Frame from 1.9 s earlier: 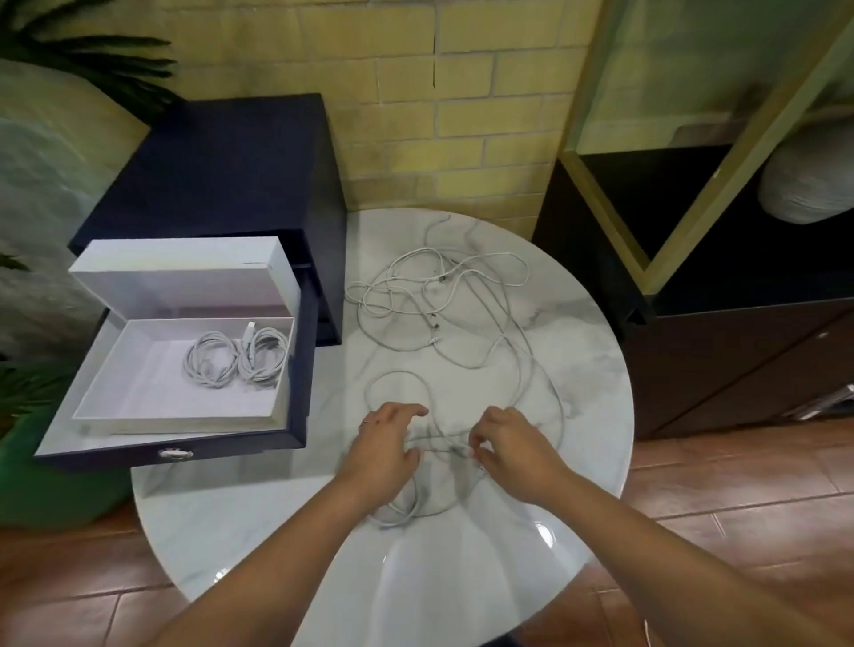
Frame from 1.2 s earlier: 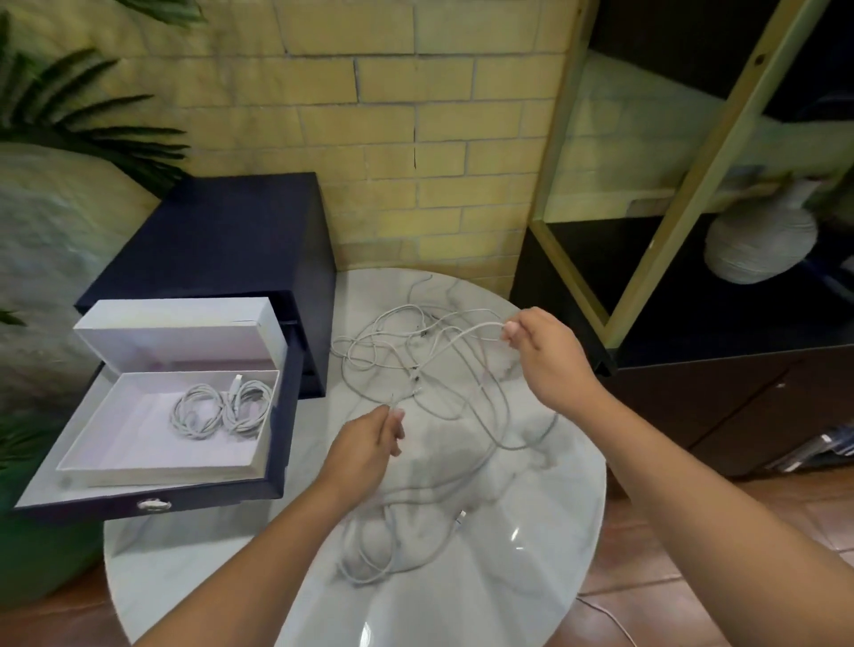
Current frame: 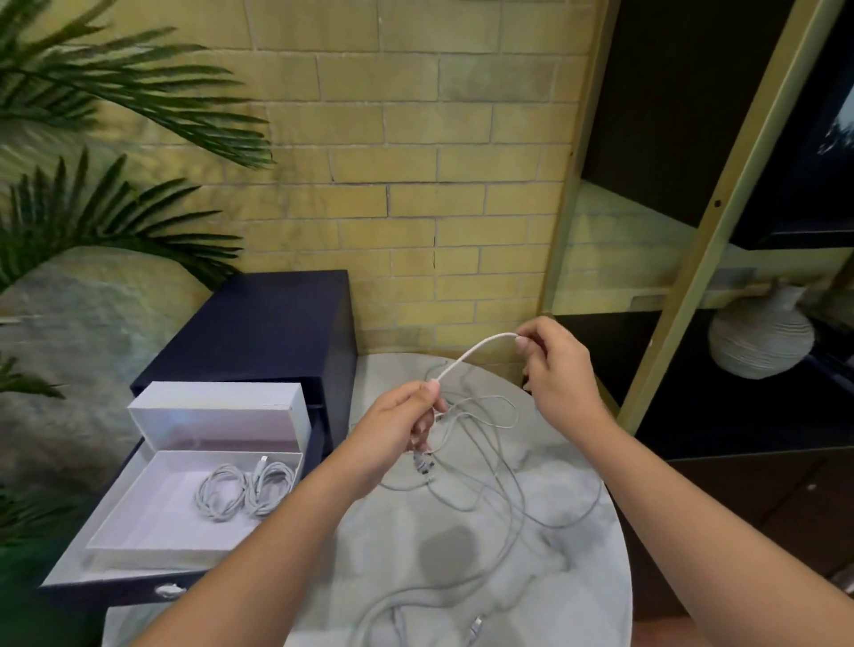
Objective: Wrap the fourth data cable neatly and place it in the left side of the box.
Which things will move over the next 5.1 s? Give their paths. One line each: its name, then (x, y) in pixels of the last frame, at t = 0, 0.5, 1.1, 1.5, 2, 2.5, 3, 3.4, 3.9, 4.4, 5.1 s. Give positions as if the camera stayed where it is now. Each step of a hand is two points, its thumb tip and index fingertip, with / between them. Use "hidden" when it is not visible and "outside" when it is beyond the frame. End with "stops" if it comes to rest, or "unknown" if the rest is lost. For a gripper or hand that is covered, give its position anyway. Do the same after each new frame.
white data cable: (487, 341) (459, 422) (455, 422) (466, 379) (440, 401) (433, 434) (463, 407) (459, 391) (424, 402) (441, 403) (458, 367)
left hand: (433, 382)/(441, 414) (454, 354)/(477, 376) (430, 421)/(437, 442) (431, 382)/(443, 420) (439, 364)/(454, 345) (430, 397)/(445, 388) (438, 432)/(428, 454) (436, 357)/(472, 369) (420, 361)/(420, 330) (424, 402)/(425, 418) (429, 368)/(450, 416)
right hand: (523, 336)/(515, 344) (464, 430)/(464, 438) (464, 411)/(467, 413) (494, 368)/(492, 376) (460, 452)/(443, 435) (477, 460)/(459, 441) (498, 379)/(489, 378) (473, 388)/(475, 414) (432, 440)/(439, 454) (467, 371)/(482, 384) (512, 355)/(509, 368)

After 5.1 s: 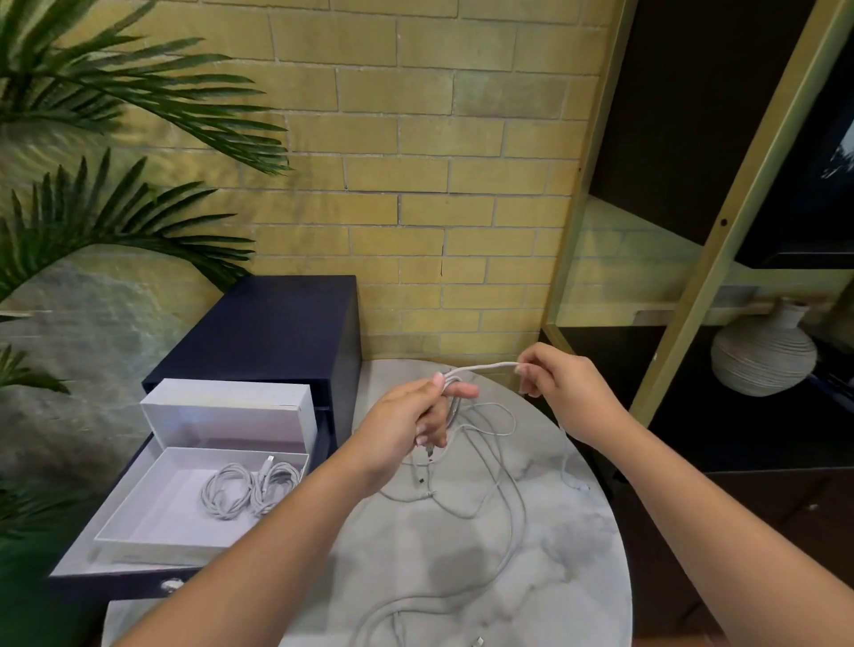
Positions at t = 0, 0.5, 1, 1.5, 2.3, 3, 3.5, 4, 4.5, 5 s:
white data cable: (467, 374) (440, 396) (429, 398) (437, 403) (460, 443) (446, 447) (452, 444) (452, 448) (449, 436) (441, 431)
left hand: (440, 373)/(461, 421) (441, 364)/(460, 350) (443, 398)/(453, 387) (447, 409)/(448, 411) (470, 433)/(471, 458) (452, 401)/(441, 444) (466, 398)/(456, 444) (466, 405)/(460, 406) (452, 388)/(440, 421) (442, 400)/(440, 420)
right hand: (520, 364)/(517, 376) (454, 439)/(478, 478) (437, 471)/(457, 490) (461, 443)/(467, 450) (493, 418)/(478, 419) (455, 444)/(440, 407) (457, 432)/(445, 417) (462, 443)/(449, 405) (452, 433)/(458, 423) (458, 411)/(447, 435)

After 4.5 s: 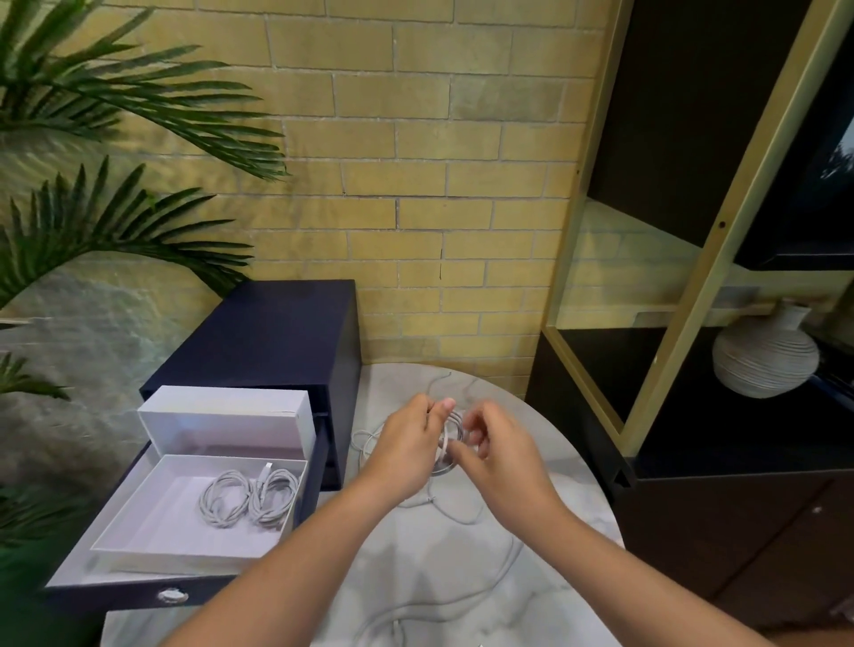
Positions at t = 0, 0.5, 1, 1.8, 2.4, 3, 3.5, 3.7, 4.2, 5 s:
white data cable: (447, 443) (438, 437) (431, 431) (444, 451) (451, 441) (447, 442) (435, 429) (436, 441) (439, 444) (456, 460)
left hand: (450, 394)/(437, 427) (439, 406)/(438, 426) (435, 396)/(425, 428) (451, 411)/(433, 440) (446, 401)/(441, 435) (441, 406)/(436, 418) (430, 401)/(424, 413) (429, 415)/(424, 420) (439, 423)/(429, 441) (447, 414)/(449, 446)
right hand: (450, 439)/(455, 430) (456, 417)/(445, 442) (425, 451)/(426, 471) (462, 406)/(455, 408) (448, 442)/(438, 446) (443, 443)/(447, 414) (435, 437)/(430, 449) (454, 421)/(441, 439) (461, 417)/(451, 442) (459, 417)/(456, 418)

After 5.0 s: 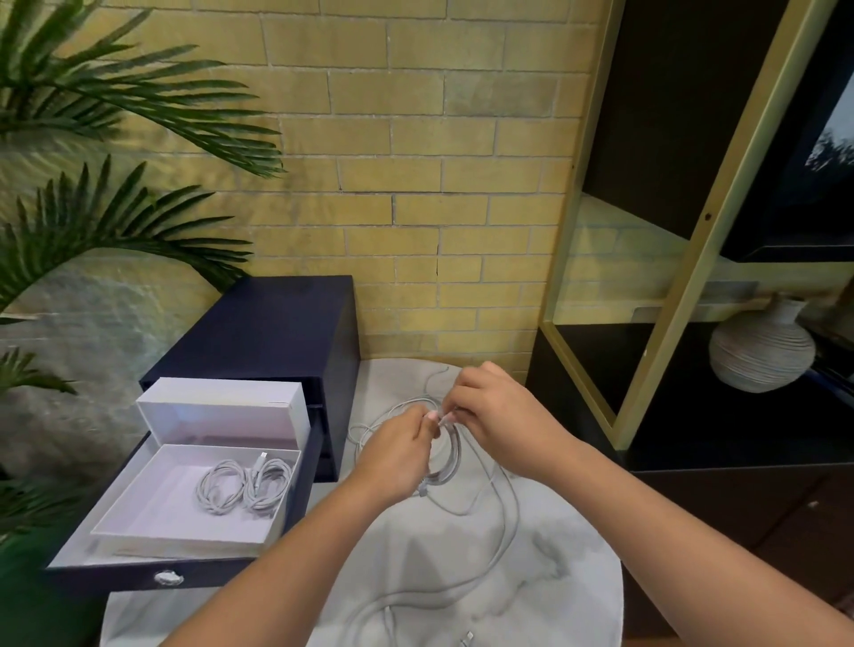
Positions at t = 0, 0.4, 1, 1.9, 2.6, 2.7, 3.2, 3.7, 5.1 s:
white data cable: (442, 448) (446, 433) (445, 429) (429, 421) (435, 406) (438, 404) (435, 409) (430, 416) (213, 477)
left hand: (434, 404)/(436, 436) (451, 397)/(436, 426) (444, 388)/(434, 421) (425, 403)/(435, 415) (429, 392)/(437, 405) (435, 392)/(442, 404) (424, 384)/(433, 397) (418, 391)/(429, 404) (192, 464)/(195, 460)
right hand: (445, 406)/(442, 408) (470, 395)/(471, 394) (452, 424)/(447, 421) (435, 409)/(434, 387) (454, 395)/(445, 387) (455, 397)/(443, 388) (447, 414)/(439, 386) (443, 414)/(435, 406) (228, 471)/(231, 451)

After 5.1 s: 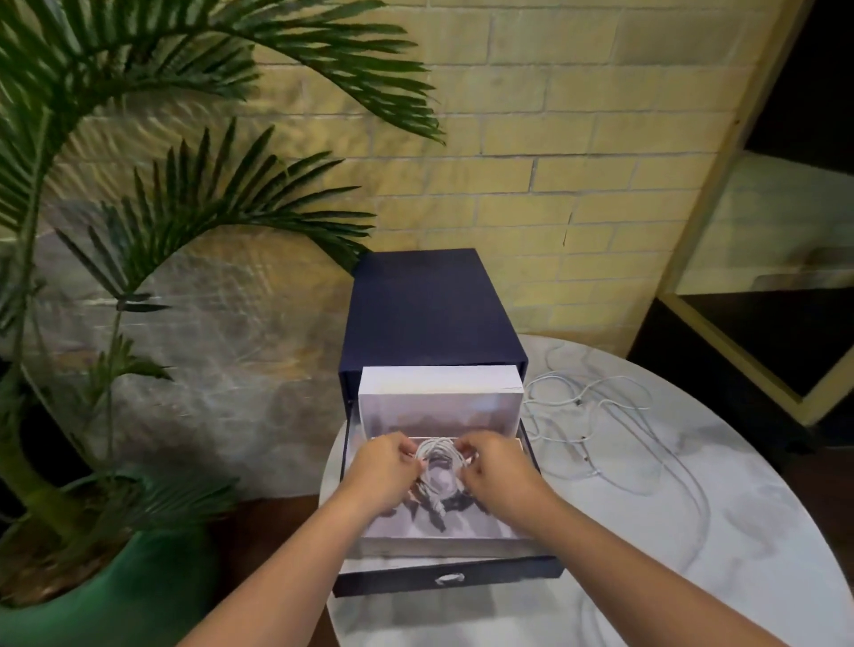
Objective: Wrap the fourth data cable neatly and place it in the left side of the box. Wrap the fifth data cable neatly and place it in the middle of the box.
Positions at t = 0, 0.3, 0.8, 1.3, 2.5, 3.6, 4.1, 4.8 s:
white data cable: (697, 500) (697, 500) (697, 500) (697, 500) (697, 500) (622, 580) (627, 560) (619, 469)
left hand: (419, 457)/(420, 453) (427, 489)/(444, 470) (428, 476)/(431, 441) (427, 485)/(440, 454) (422, 467)/(427, 450) outside (670, 536)/(665, 531) (652, 420)/(657, 441)
right hand: (462, 463)/(451, 442) (459, 474)/(450, 461) (452, 470)/(452, 453) (447, 482)/(452, 446) (470, 488)/(463, 450) (685, 601)/(665, 586) (683, 568)/(674, 570) (669, 461)/(665, 460)

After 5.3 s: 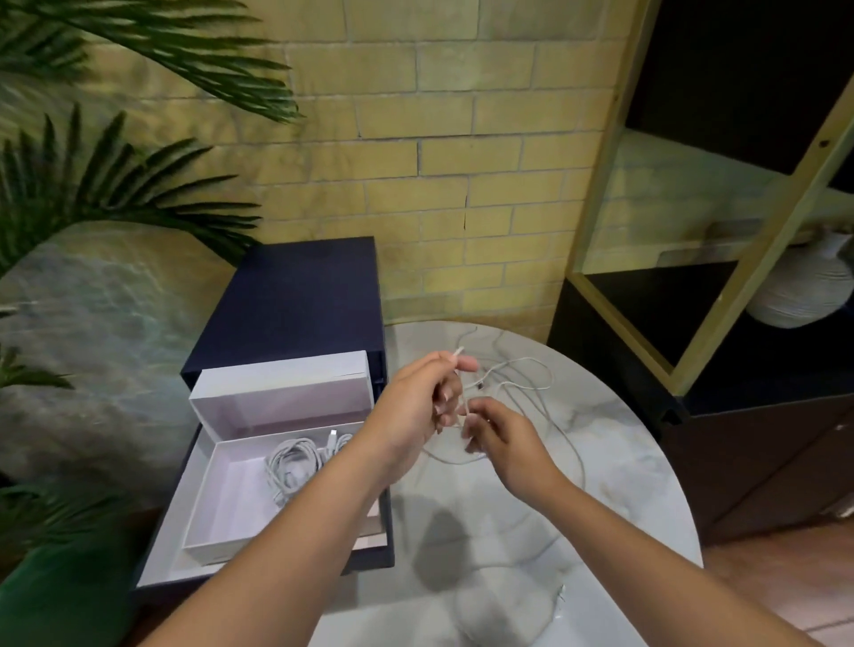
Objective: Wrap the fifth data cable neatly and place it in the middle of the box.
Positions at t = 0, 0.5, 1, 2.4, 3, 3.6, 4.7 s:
white data cable: (464, 411) (462, 424) (492, 373) (493, 395) (497, 335) (494, 330) (481, 360)
left hand: (451, 359)/(478, 368) (451, 377)/(473, 381) (476, 387)/(479, 408) (471, 389)/(465, 404) (464, 345)/(481, 363) (469, 303)/(505, 330) (463, 373)/(456, 395)
right hand: (469, 413)/(458, 416) (457, 431)/(454, 437) (511, 363)/(514, 369) (507, 394)/(510, 402) (544, 311)/(525, 313) (516, 304)/(510, 323) (509, 323)/(513, 345)

